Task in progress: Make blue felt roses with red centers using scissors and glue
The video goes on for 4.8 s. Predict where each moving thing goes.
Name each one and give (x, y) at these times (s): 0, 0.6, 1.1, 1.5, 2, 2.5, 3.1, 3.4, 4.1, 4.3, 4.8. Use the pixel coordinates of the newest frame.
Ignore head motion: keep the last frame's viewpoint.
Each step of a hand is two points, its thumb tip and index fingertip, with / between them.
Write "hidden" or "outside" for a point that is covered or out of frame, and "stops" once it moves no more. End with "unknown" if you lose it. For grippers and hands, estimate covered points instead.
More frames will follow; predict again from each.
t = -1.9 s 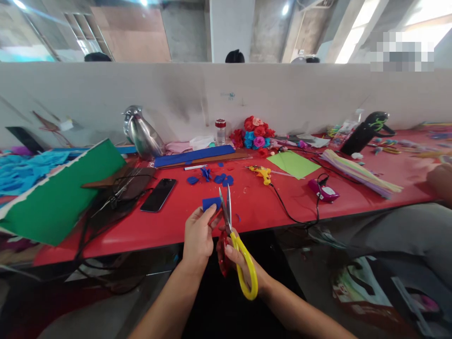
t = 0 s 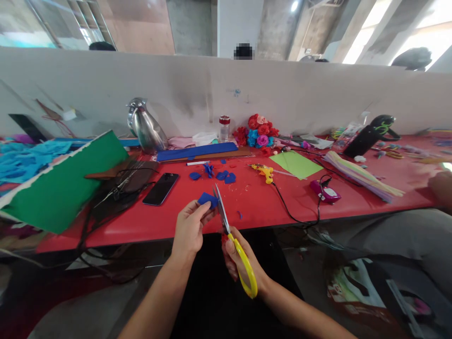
yellow and red handled scissors: (232, 239) (229, 242) (229, 243) (227, 242) (227, 243) (226, 242) (226, 242) (227, 242) (235, 226) (245, 203) (253, 192)
blue felt petal piece: (208, 201) (203, 200) (202, 200) (201, 201) (200, 201) (199, 201) (201, 204) (201, 205) (200, 203) (199, 203) (198, 200)
left hand: (214, 202)/(209, 203) (207, 202)/(200, 206) (205, 203)/(198, 204) (204, 203)/(197, 204) (205, 200)/(201, 201) (204, 200)/(201, 200) (207, 204)/(204, 204) (207, 205)/(205, 205) (207, 204)/(203, 204) (204, 204)/(201, 205) (200, 203)/(196, 205)
right hand: (225, 240)/(220, 239) (222, 242)/(217, 241) (222, 244)/(216, 243) (220, 246)/(216, 243) (217, 247)/(215, 244) (216, 246)/(215, 242) (220, 247)/(215, 243) (219, 244)/(216, 244) (224, 228)/(225, 228) (245, 210)/(246, 200) (255, 197)/(258, 189)

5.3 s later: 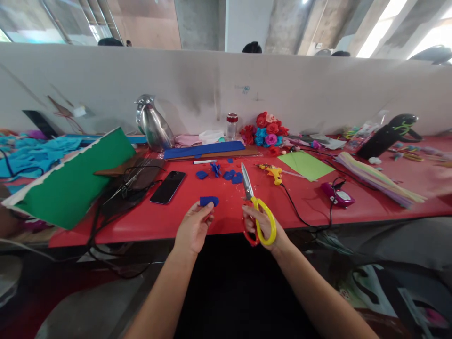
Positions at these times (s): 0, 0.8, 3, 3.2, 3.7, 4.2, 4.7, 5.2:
yellow and red handled scissors: (254, 204) (252, 210) (237, 244) stops
blue felt petal piece: (209, 202) (230, 213) (210, 205) (208, 206) (207, 205) (204, 204) (203, 204) (201, 202)
left hand: (214, 205)/(209, 203) (233, 216)/(230, 216) (215, 205)/(208, 206) (212, 205)/(207, 205) (210, 203)/(205, 204) (209, 202)/(203, 204) (207, 203)/(201, 203) (205, 201)/(200, 201)
right hand: (243, 206)/(244, 202) (235, 213)/(243, 202) (231, 249)/(224, 242) (229, 249)/(224, 243) (228, 249)/(222, 245) (227, 250)/(222, 245) stops

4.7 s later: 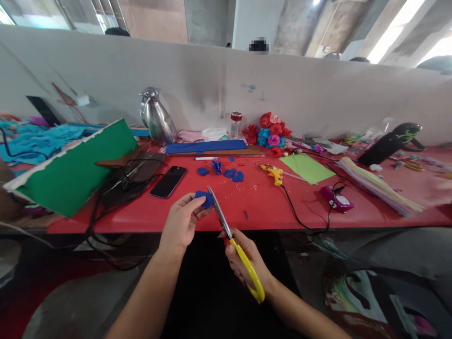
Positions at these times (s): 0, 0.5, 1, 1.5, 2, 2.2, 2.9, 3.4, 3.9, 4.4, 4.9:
yellow and red handled scissors: (232, 242) (233, 243) (250, 207) (261, 185) stops
blue felt petal piece: (204, 200) (202, 197) (204, 199) (202, 200) (217, 173) (219, 166) (226, 166) stops
left hand: (208, 198)/(202, 198) (206, 197)/(201, 196) (208, 199)/(203, 200) (208, 200)/(203, 198) (220, 174)/(216, 173) (224, 166)/(219, 166) (226, 165)/(224, 166) (227, 164)/(224, 165) (225, 162)/(221, 164) (224, 165)/(222, 162) (225, 167)/(223, 165)
right hand: (223, 247)/(220, 243) (223, 248)/(220, 243) (245, 211)/(249, 203) (262, 189)/(262, 184) (222, 177)/(222, 178) (223, 166)/(222, 170) (229, 164)/(228, 166) (231, 166)/(230, 162) (227, 165)/(227, 167) (227, 167)/(227, 168) (225, 169)/(226, 169)

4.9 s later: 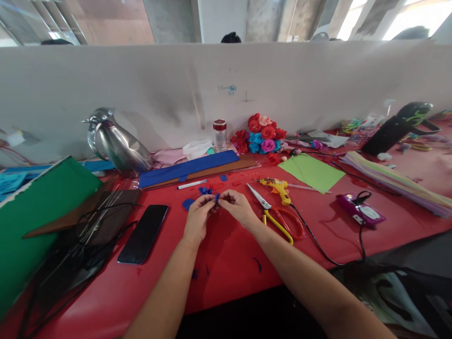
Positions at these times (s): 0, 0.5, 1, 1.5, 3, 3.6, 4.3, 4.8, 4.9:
blue felt petal piece: (217, 199) (217, 199) (219, 198) (227, 178) (225, 194) (225, 194) (222, 197) (210, 198) (209, 200)
blue felt rose with red center: (205, 191) (205, 191) (205, 191) (205, 191) (206, 196) (194, 194) (197, 184) (206, 187) (207, 187)
left hand: (218, 202)/(216, 198) (217, 200)/(215, 200) (220, 198)/(217, 199) (202, 192)/(198, 192) (197, 202)/(202, 202) (200, 194)/(197, 197) (202, 193)/(201, 195) (208, 198)/(209, 199) (208, 198)/(209, 199)
right hand: (218, 202)/(220, 201) (220, 200)/(221, 201) (222, 199)/(223, 201) (232, 191)/(234, 183) (227, 194)/(230, 192) (228, 191)/(228, 189) (223, 195)/(223, 196) (211, 197)/(207, 199) (211, 199)/(207, 200)

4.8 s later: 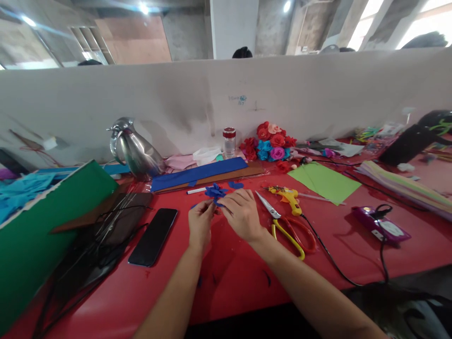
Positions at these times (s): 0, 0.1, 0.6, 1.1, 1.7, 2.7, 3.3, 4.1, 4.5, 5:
blue felt petal piece: (220, 203) (218, 205) (227, 201) (224, 201) (243, 207) (228, 205) (231, 207) (232, 207) (243, 204) (238, 201)
blue felt rose with red center: (215, 192) (216, 192) (219, 193) (219, 193) (216, 199) (219, 195) (222, 194) (220, 195) (217, 198) (218, 208)
right hand: (220, 203)/(216, 204) (221, 204)/(217, 205) (226, 199)/(225, 201) (224, 202)/(221, 201) (239, 207)/(235, 210) (229, 208)/(226, 206) (228, 204)/(227, 203) (228, 208)/(228, 205) (242, 203)/(239, 203) (244, 197)/(241, 200)

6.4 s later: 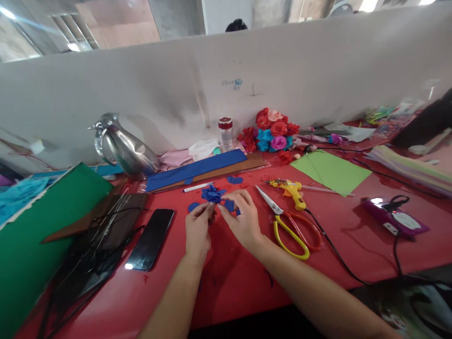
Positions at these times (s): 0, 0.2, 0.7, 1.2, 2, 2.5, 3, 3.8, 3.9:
blue felt petal piece: (230, 205) (227, 205) (232, 202) (232, 233) (237, 239) (244, 235) (242, 235) (232, 257) (237, 258)
blue felt rose with red center: (213, 194) (215, 195) (215, 196) (214, 197) (221, 199) stops
yellow hot glue gun: (294, 191) (294, 191) (294, 191) (294, 191) (294, 191) (294, 191) (294, 191) (304, 179) hidden
left hand: (217, 203)/(215, 207) (220, 204)/(217, 210) (219, 204)/(217, 209) (216, 205)/(216, 206) (239, 235)/(238, 242) (238, 235)/(239, 242) (243, 242)/(240, 243) (229, 256)/(232, 257) (231, 257)/(235, 254)
right hand: (223, 205)/(221, 200) (224, 204)/(219, 201) (228, 201)/(223, 200) (241, 232)/(234, 234) (242, 237)/(239, 241) (246, 240)/(240, 240) (248, 249)/(238, 247) (297, 194)/(298, 191) unknown

